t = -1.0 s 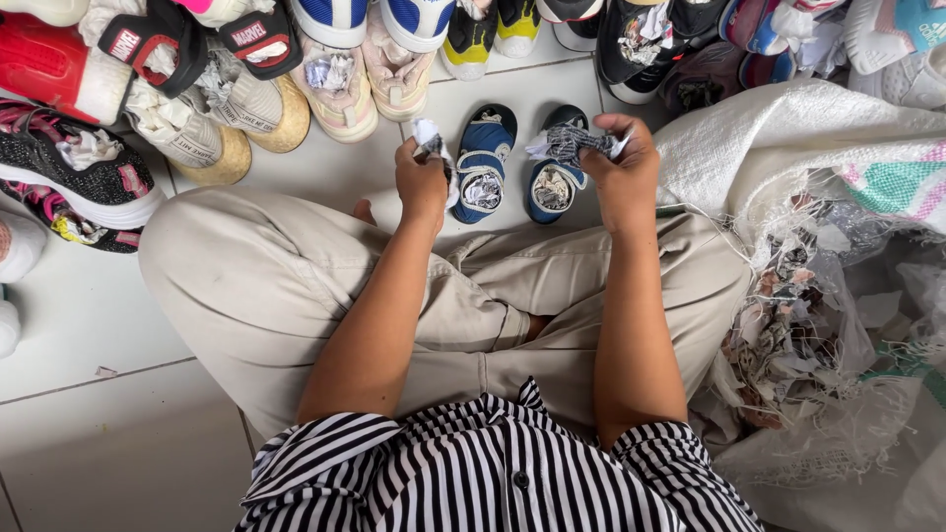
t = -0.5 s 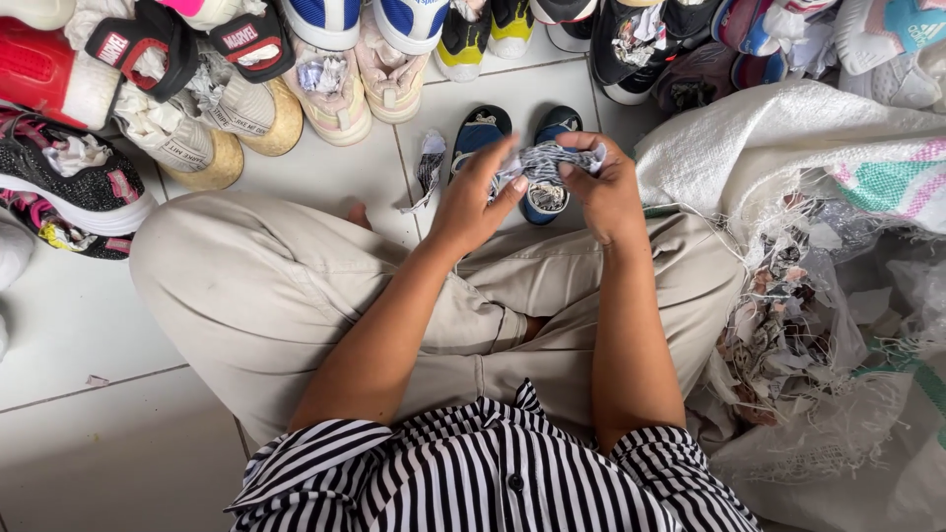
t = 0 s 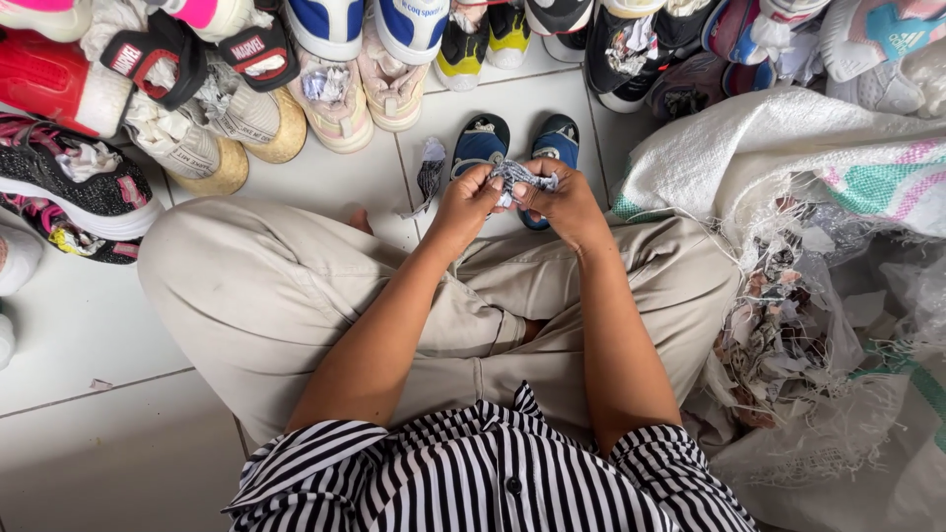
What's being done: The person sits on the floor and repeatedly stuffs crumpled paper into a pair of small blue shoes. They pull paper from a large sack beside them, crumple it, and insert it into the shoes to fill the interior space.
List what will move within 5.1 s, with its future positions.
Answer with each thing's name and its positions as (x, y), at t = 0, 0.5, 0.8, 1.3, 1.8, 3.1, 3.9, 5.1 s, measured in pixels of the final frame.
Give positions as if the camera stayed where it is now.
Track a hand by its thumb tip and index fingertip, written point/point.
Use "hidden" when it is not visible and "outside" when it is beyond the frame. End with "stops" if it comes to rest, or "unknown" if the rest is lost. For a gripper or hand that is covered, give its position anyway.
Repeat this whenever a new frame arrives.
small blue shoe: (553, 157) (553, 157) (553, 157) (553, 157) (553, 157) (553, 157) (547, 163) (531, 174)
left hand: (504, 179)/(504, 168) (504, 177)/(504, 169) (492, 172)/(497, 177) (503, 177)/(497, 170) (493, 169)/(495, 172) (480, 186)/(493, 173) (475, 198)/(475, 184) (422, 169)/(424, 157)
right hand: (509, 187)/(514, 176) (505, 190)/(504, 182) (512, 180)/(524, 158) (516, 180)/(526, 172) (504, 182)/(499, 171) (565, 186)/(561, 178) (555, 177)/(549, 160) (531, 179)/(527, 162)

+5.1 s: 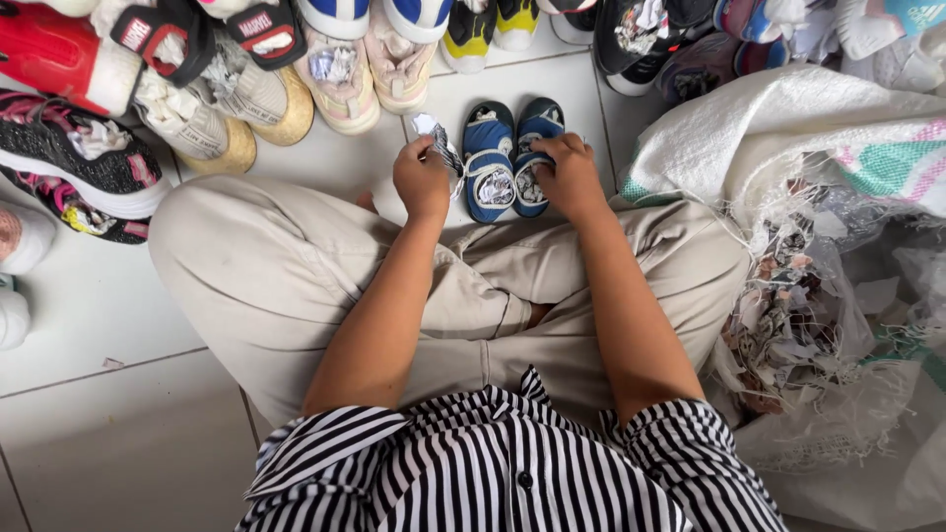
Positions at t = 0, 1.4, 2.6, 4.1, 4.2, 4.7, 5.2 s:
small blue shoe: (489, 160) (489, 160) (489, 160) (489, 129) (488, 131) (483, 160) (432, 152)
small blue shoe: (537, 154) (538, 140) (538, 140) (538, 140) (536, 139) (526, 142) (476, 155)
small black-and-white paper scrap: (435, 143) (507, 158) hidden hidden hidden hidden hidden
left hand: (427, 151)/(429, 139) (503, 171)/(490, 140) (526, 178)/(521, 158) (514, 174)/(516, 163) (515, 174)/(515, 159) (484, 191)/(463, 172) (454, 186)/(403, 150)
right hand: (537, 163)/(533, 146) (516, 150)/(517, 146) (544, 178)/(549, 167) (544, 159)/(549, 142) (543, 158)/(548, 141) (531, 174)/(552, 133) (496, 181)/(494, 133)

